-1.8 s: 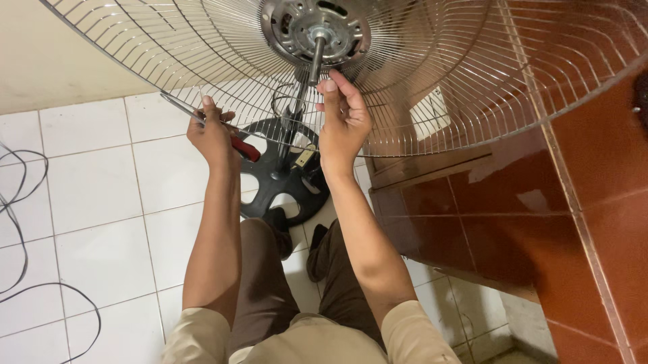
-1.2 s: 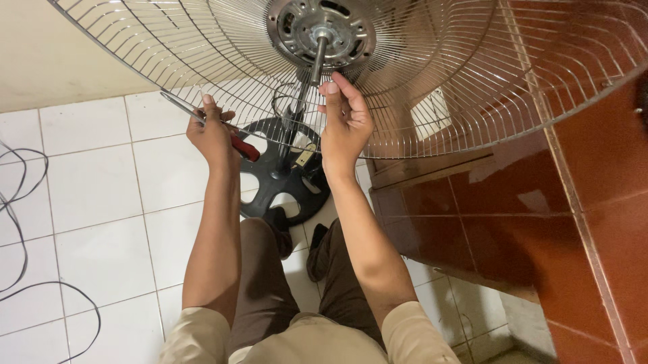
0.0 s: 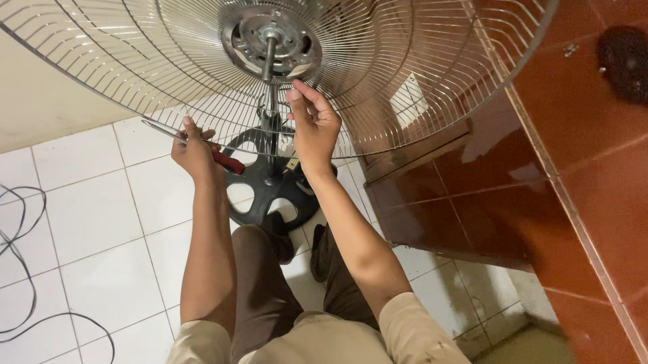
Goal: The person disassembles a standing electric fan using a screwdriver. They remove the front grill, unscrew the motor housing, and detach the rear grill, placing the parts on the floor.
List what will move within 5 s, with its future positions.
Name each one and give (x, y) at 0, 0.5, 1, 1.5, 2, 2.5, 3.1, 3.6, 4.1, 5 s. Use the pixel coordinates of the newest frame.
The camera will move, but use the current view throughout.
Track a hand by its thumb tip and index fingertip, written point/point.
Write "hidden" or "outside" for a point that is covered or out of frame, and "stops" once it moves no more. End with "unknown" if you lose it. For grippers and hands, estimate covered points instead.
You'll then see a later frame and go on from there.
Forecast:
round wire rear fan grill: (273, 42) (267, 52) (254, 49) (267, 46) (268, 40) (284, 32) stops
large screwdriver with red and black handle: (198, 148) (212, 151) (221, 161) (216, 158) (221, 160) (265, 172) (362, 167) (495, 117) (511, 110) (522, 141)
black perforated motor cover plate: (625, 64) (625, 64) (625, 64) (625, 64) (625, 64) (625, 64) (625, 64) (625, 64) (625, 64) outside
left hand: (184, 117)/(197, 128) (192, 122)/(207, 133) (198, 134)/(212, 139) (194, 133)/(212, 138) (199, 132)/(213, 137) (261, 148)/(263, 148) (378, 151)/(375, 159) (518, 95)/(507, 109) (538, 91)/(523, 107) (563, 119)/(537, 125)
right hand: (293, 94)/(293, 84) (300, 118)/(298, 110) (317, 153)/(312, 156) (326, 166)/(322, 166) (338, 171)/(336, 168) (346, 169)/(339, 167) (392, 140)/(387, 135) (552, 61)/(549, 63) (560, 63)/(565, 68) outside

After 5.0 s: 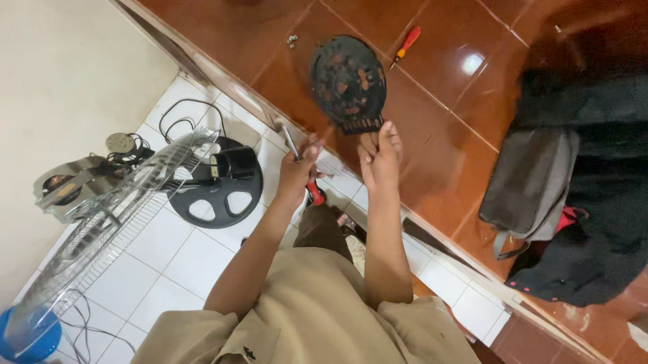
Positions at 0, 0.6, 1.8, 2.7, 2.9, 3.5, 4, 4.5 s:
round wire rear fan grill: (113, 217) (113, 217) (113, 217) (82, 224) (84, 221) (84, 218) (86, 216) (75, 217)
large screwdriver with red and black handle: (303, 169) (241, 230) (137, 318) (121, 328) (122, 325) (124, 316) (132, 246) (131, 225)
black perforated motor cover plate: (348, 81) (262, 175) (132, 275) (104, 287) (104, 285) (108, 276) (142, 198) (137, 182)
left hand: (314, 148)/(316, 138) (256, 211)/(251, 212) (145, 298)/(143, 301) (123, 307)/(124, 307) (122, 305)/(123, 306) (126, 295)/(125, 297) (140, 225)/(136, 234) (135, 204)/(136, 213)
right hand: (389, 125)/(381, 134) (313, 199)/(310, 213) (176, 236)/(173, 241) (97, 217)/(85, 235) (93, 221)/(84, 235) (88, 200)/(81, 212) (83, 161)/(81, 184) (59, 171)/(62, 191)

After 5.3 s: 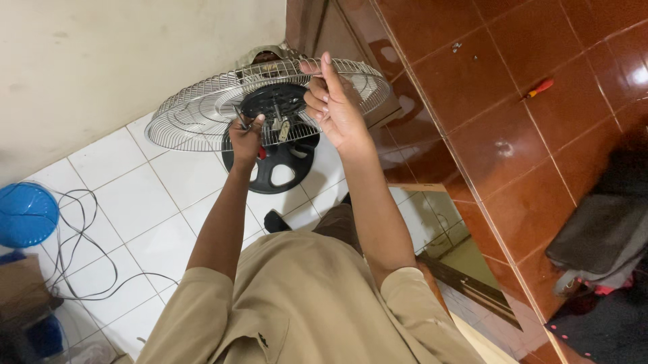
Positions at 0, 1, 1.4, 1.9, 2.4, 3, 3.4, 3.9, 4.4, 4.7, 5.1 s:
round wire rear fan grill: (267, 102) (325, 140) (383, 194) (445, 226) (486, 209) (491, 127) (499, 66) outside outside outside outside
large screwdriver with red and black handle: (251, 134) (243, 191) (258, 216) (301, 224) (345, 231) (423, 152) (442, 93) (424, 91) (409, 89) (388, 101) (378, 101)
black perforated motor cover plate: (274, 103) (279, 171) (295, 206) (307, 218) (374, 205) (459, 97) (485, 20) outside (441, 43) (407, 56) (390, 57)
left hand: (262, 117)/(263, 115) (255, 184)/(256, 179) (268, 220)/(271, 213) (292, 221)/(287, 206) (357, 214)/(366, 203) (435, 107)/(445, 92) (442, 37)/(459, 24) outside (417, 68)/(413, 69) (393, 77)/(391, 75) (379, 78)/(378, 74)
right hand: (329, 56)/(303, 71) (360, 110)/(349, 120) (431, 172)/(417, 178) (477, 228)/(471, 236) (495, 303)/(490, 290) (543, 262)/(543, 259) (535, 188)/(511, 186) (522, 122)/(517, 117) (570, 68)/(568, 59) (552, 40)/(550, 31) (537, 22)/(530, 15)

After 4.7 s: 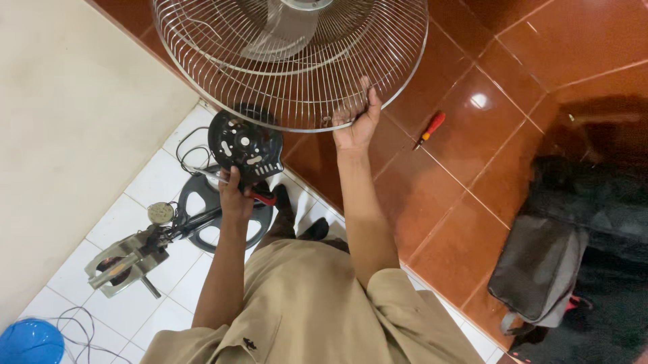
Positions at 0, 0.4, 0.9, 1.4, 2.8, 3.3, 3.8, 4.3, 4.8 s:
round wire rear fan grill: (302, 4) outside outside (278, 6) stops
large screwdriver with red and black handle: (239, 190) (229, 194) (233, 191) (240, 200) (165, 287) (157, 274) (148, 267) (138, 260) (145, 257)
black perforated motor cover plate: (245, 141) (227, 148) (237, 146) (243, 153) (177, 239) (164, 237) (153, 235) (143, 234) (150, 229)
left hand: (234, 168)/(236, 163) (220, 174)/(222, 167) (227, 171)/(231, 168) (232, 180)/(235, 182) (163, 270)/(166, 273) (153, 257)/(156, 262) (143, 251)/(149, 252) (129, 245)/(133, 242) (140, 242)/(144, 237)
right hand: (372, 90)/(365, 84) (353, 76)/(343, 70) (324, 74)/(313, 107) (309, 72)/(305, 85) (219, 218)/(218, 224) (191, 225)/(193, 219) (184, 223)/(186, 219) (159, 248)/(174, 253) (152, 243)/(162, 256)

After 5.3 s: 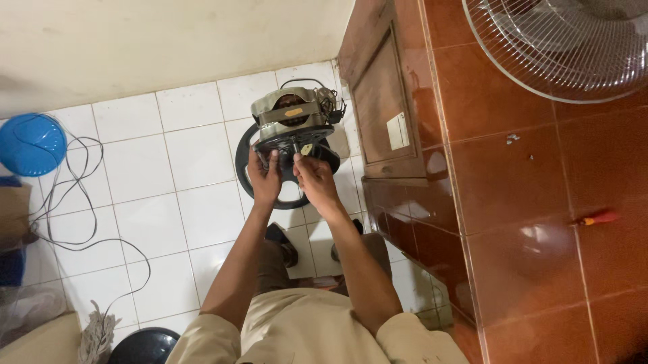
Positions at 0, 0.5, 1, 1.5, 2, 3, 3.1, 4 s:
large screwdriver with red and black handle: (265, 164) (258, 175) (253, 177) (245, 180) stops
black perforated motor cover plate: (294, 139) (284, 145) (277, 142) (269, 145) (271, 149) (270, 154) stops
small silver screw: hidden hidden hidden (299, 186) (294, 179) (273, 192) (271, 192) hidden
left hand: (274, 150)/(270, 142) (265, 157)/(263, 152) (259, 160)/(260, 153) (250, 165)/(255, 160) (250, 167)/(255, 165) stops
right hand: (296, 156)/(298, 175) (308, 171)/(293, 170) (299, 194)/(295, 181) (298, 191)/(300, 184) (294, 186)/(295, 172) (278, 194)/(277, 190) (277, 193)/(277, 189) (274, 183)/(279, 184)

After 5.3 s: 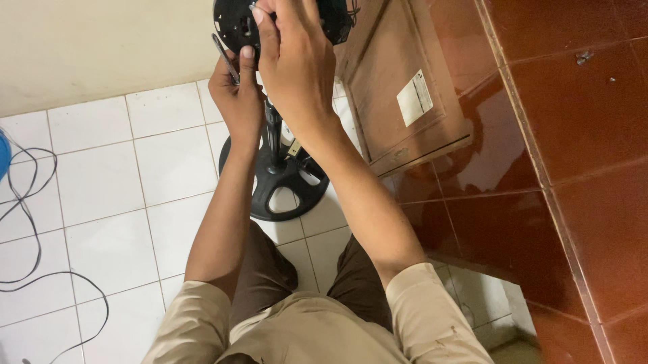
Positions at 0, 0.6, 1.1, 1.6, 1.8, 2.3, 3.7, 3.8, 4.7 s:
large screwdriver with red and black handle: (237, 79) (241, 80) (239, 78) (240, 80) (240, 79) (241, 78) (241, 78) (240, 78) (235, 56)
left hand: (245, 48)/(256, 52) (250, 47)/(259, 63) (244, 44)/(258, 60) (246, 44)/(258, 55) (246, 44)/(259, 57) (246, 44)/(260, 55) (248, 43)/(257, 52) (248, 45)/(257, 52) (242, 9)/(258, 33)
right hand: (260, 13)/(264, 2) (264, 16)/(262, 1) (263, 8)/(265, 0) (261, 6)/(267, 4) (261, 8)/(264, 7) (256, 14)/(262, 0) (263, 3)/(272, 5) (263, 3)/(272, 6) (258, 4)/(274, 14)

